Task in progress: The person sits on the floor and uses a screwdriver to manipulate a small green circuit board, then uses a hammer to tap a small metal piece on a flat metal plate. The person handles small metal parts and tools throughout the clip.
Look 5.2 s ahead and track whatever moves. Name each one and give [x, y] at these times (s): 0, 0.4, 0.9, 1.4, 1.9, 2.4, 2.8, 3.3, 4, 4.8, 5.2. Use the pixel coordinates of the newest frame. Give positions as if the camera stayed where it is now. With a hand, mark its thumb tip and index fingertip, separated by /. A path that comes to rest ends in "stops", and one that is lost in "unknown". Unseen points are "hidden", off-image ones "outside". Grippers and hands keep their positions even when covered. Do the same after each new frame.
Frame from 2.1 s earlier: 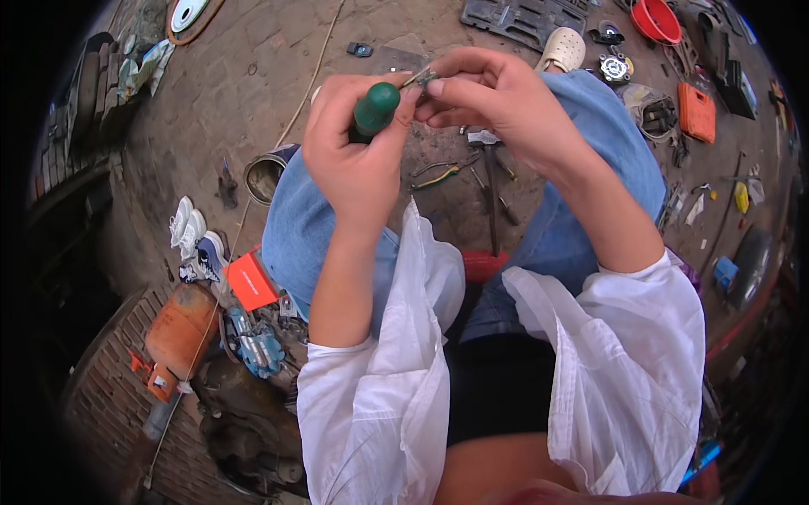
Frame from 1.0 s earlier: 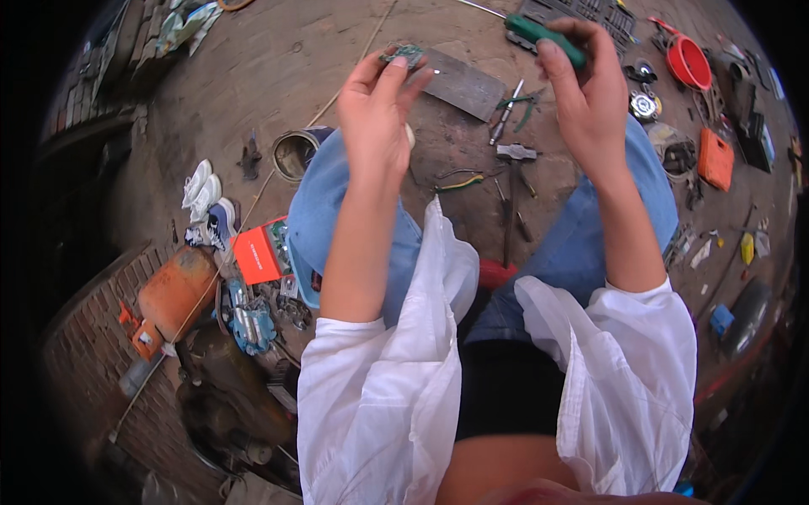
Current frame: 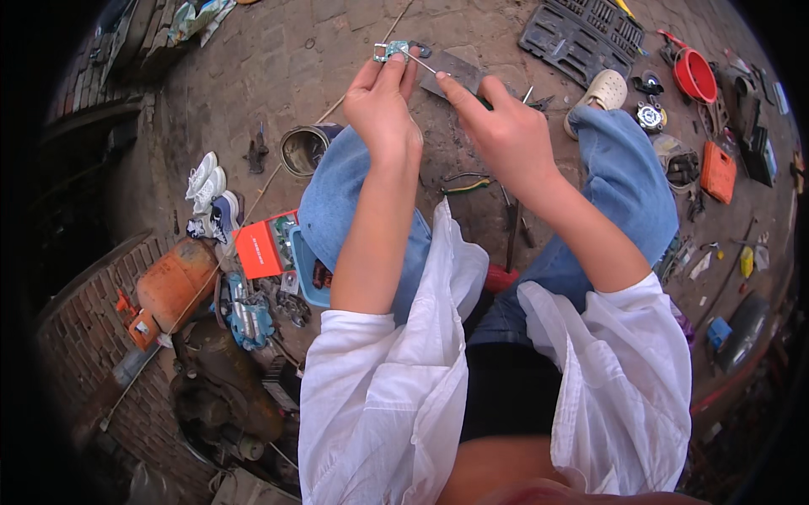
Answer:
green-handled screwdriver: [453, 83] [436, 79] [493, 58] [449, 86] [448, 87] [452, 80] [460, 49] [452, 83] [461, 58] [491, 60] [467, 67]
small green circuit board: [393, 50] [376, 51] [410, 45] [377, 40] [381, 34] [383, 35] [425, 42] [381, 32] [385, 17] [395, 29] [394, 32]
left hand: [396, 57]/[397, 49] [379, 57]/[380, 51] [415, 53]/[413, 49] [380, 47]/[377, 43] [385, 43]/[387, 38] [385, 42]/[387, 40] [424, 50]/[424, 45] [382, 41]/[380, 33] [389, 27]/[384, 15] [394, 39]/[388, 26] [394, 40]/[388, 28]
right hand: [474, 117]/[446, 82] [445, 102]/[430, 74] [486, 49]/[472, 51] [443, 89]/[439, 92] [440, 86]/[431, 93] [442, 83]/[443, 81] [455, 61]/[453, 67] [445, 87]/[448, 86] [453, 66]/[463, 62] [479, 60]/[472, 61] [465, 77]/[466, 66]

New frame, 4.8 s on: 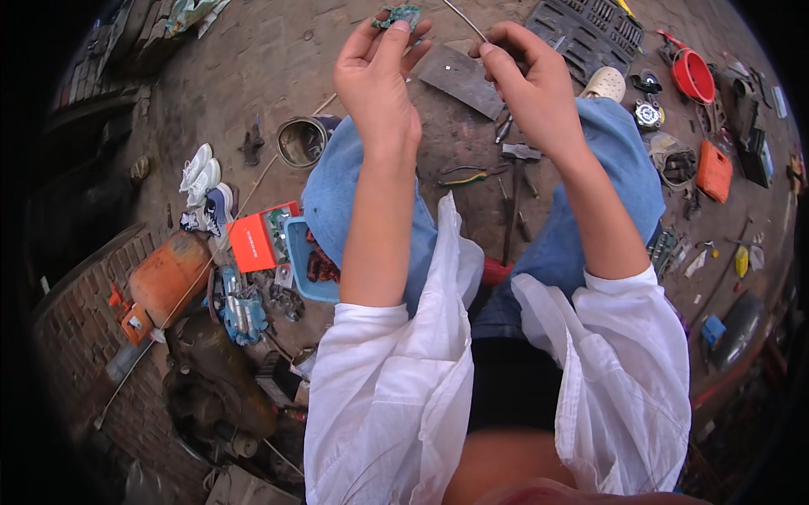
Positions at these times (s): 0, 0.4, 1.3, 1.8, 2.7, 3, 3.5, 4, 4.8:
green-handled screwdriver: [496, 49] [471, 56] [471, 58] [489, 39] [587, 51] [573, 52] [567, 46] [562, 48] [549, 53]
small green circuit board: [399, 16] [398, 20] outside outside [526, 36] [519, 40] [518, 49] [514, 52] [505, 57]
left hand: [398, 26]/[392, 13] [398, 27]/[392, 15] [441, 1]/outside outside [507, 43]/[511, 33] [507, 44]/[511, 40] [495, 37]/[508, 52] [484, 41]/[505, 54] [489, 75]/[494, 68]
right hand: [484, 49]/[476, 51] [469, 65]/[470, 55] [473, 53]/[456, 81] [479, 42]/[477, 70] [552, 48]/[543, 50] [540, 52]/[535, 51] [534, 37]/[533, 42] [529, 37]/[529, 47] [506, 56]/[525, 53]

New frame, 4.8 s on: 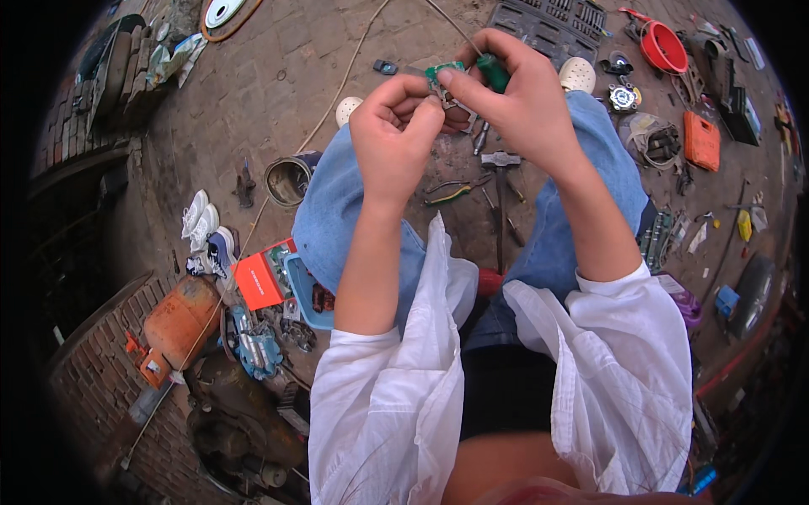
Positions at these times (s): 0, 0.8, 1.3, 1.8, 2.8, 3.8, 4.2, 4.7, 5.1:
green-handled screwdriver: [488, 66] [457, 72] [472, 61] [439, 33] [450, 71] [550, 71] [547, 57] [525, 63] [556, 67]
small green circuit board: [446, 80] [423, 80] [442, 73] [281, 63] hidden hidden hidden hidden hidden
tiny silver metal piece: hidden hidden hidden hidden hidden [416, 94] [437, 94] [481, 97] hidden
left hand: [435, 100]/[439, 92] [408, 88]/[411, 92] [428, 82]/[430, 87] [280, 82]/[292, 76] [293, 274]/[297, 269] [414, 101]/[414, 92] [412, 97]/[408, 93] [461, 88]/[456, 82] [438, 124]/[433, 120]
right hand: [445, 79]/[465, 70] [457, 66]/[451, 44] [457, 62]/[466, 61] [454, 18]/[445, 25] [463, 58]/[464, 62] [562, 60]/[553, 76] [548, 73]/[548, 90] [510, 86]/[512, 91] [530, 67]/[533, 66]

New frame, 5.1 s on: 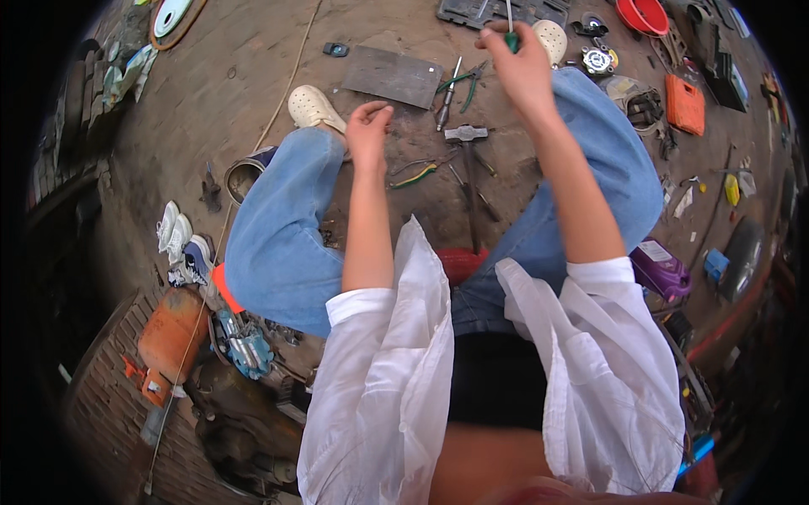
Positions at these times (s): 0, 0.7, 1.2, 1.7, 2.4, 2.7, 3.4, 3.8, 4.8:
green-handled screwdriver: [512, 38] [493, 121] [496, 130] [513, 130] stops
small dark flat square piece: hidden hidden hidden hidden [413, 213] [395, 117] [412, 60] [374, 72] [435, 69]
left hand: [392, 107]/[387, 103] [431, 77]/[423, 75] [398, 75]/[397, 68] [286, 138]/[287, 123] [237, 148]/[235, 133] [248, 150]/[246, 133] [256, 156]/[254, 135] [259, 156]/[258, 135] [269, 153]/[271, 132]
right hand: [486, 37]/[491, 36] [486, 126]/[496, 126] [491, 137]/[503, 133] [416, 180]/[418, 174] [424, 222]/[422, 214] [407, 136]/[414, 126] [427, 69]/[432, 62] [388, 81]/[396, 74] [438, 80]/[449, 78]

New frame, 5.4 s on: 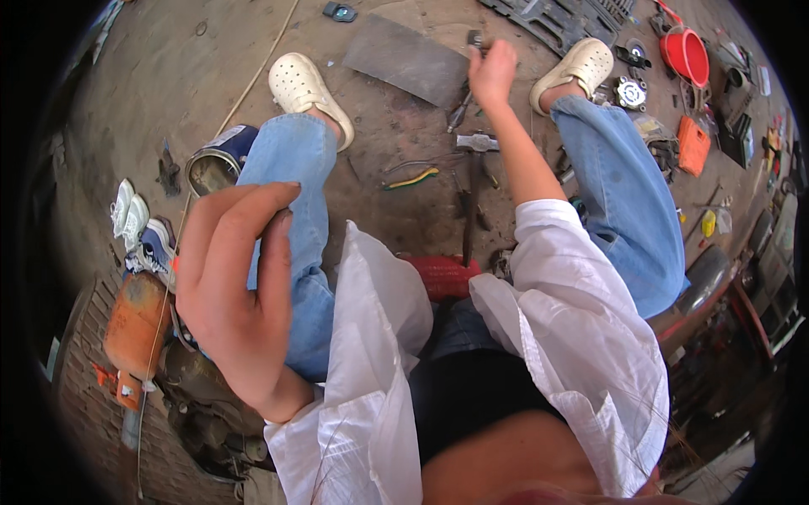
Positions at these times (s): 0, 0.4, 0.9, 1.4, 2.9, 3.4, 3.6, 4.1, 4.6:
hammer: [474, 175] [474, 175] [474, 175] [476, 172] [421, 98] [419, 98] [432, 101] stops
small dark flat square piece: [477, 40] [438, 23] [404, 132] [399, 153] stops
left hand: [278, 219]/[282, 192] [266, 219]/[269, 195] [284, 200]/[290, 180] [387, 98]/[387, 91] [133, 327]/[123, 277] [137, 340]/[133, 314] [135, 352]/[131, 329] [140, 362]/[137, 338] [140, 363]/[133, 331]
right hand: [471, 51]/[485, 50] [434, 32]/[449, 32] [416, 136]/[430, 130] [457, 164]/[463, 175] [427, 69]/[433, 92] [424, 69]/[432, 89] [435, 72]/[438, 92] [443, 68]/[444, 91] [433, 79]/[444, 89]

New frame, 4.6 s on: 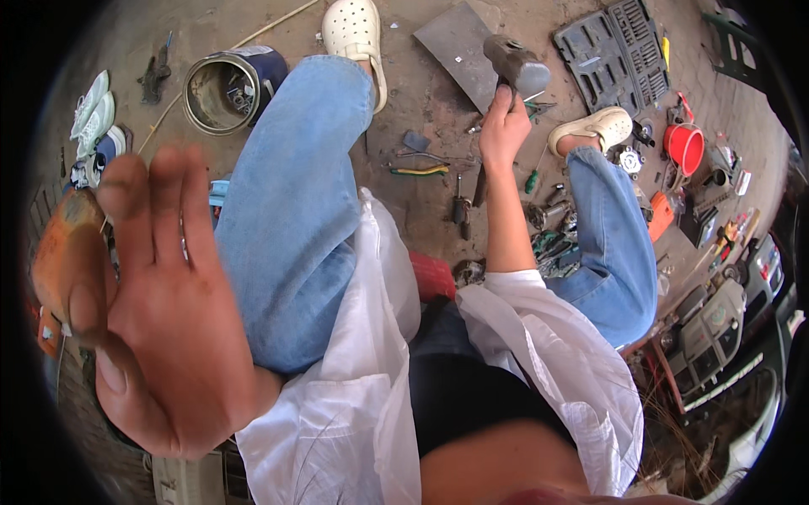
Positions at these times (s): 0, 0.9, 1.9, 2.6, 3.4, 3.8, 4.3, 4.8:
hammer: [502, 114] [480, 105] [475, 184] [487, 172] [494, 215] stops
tiny silver metal piece: [458, 58] [458, 58] [458, 58] [428, 58] [647, 284] [652, 254] [646, 253] [631, 257]
left hand: [103, 366]/[92, 294] [94, 328]/[98, 288] [457, 106]/[448, 76] [435, 61]/[427, 58] [620, 278]/[650, 296] [634, 255]/[641, 238] [639, 252]/[639, 240] [625, 254]/[625, 253]
right hand: [495, 89]/[493, 100] [475, 82]/[480, 101] [486, 143]/[478, 161] [470, 138]/[466, 151] [661, 299]/[641, 271] [675, 270]/[651, 246] [652, 266]/[646, 239] [633, 268]/[628, 248]

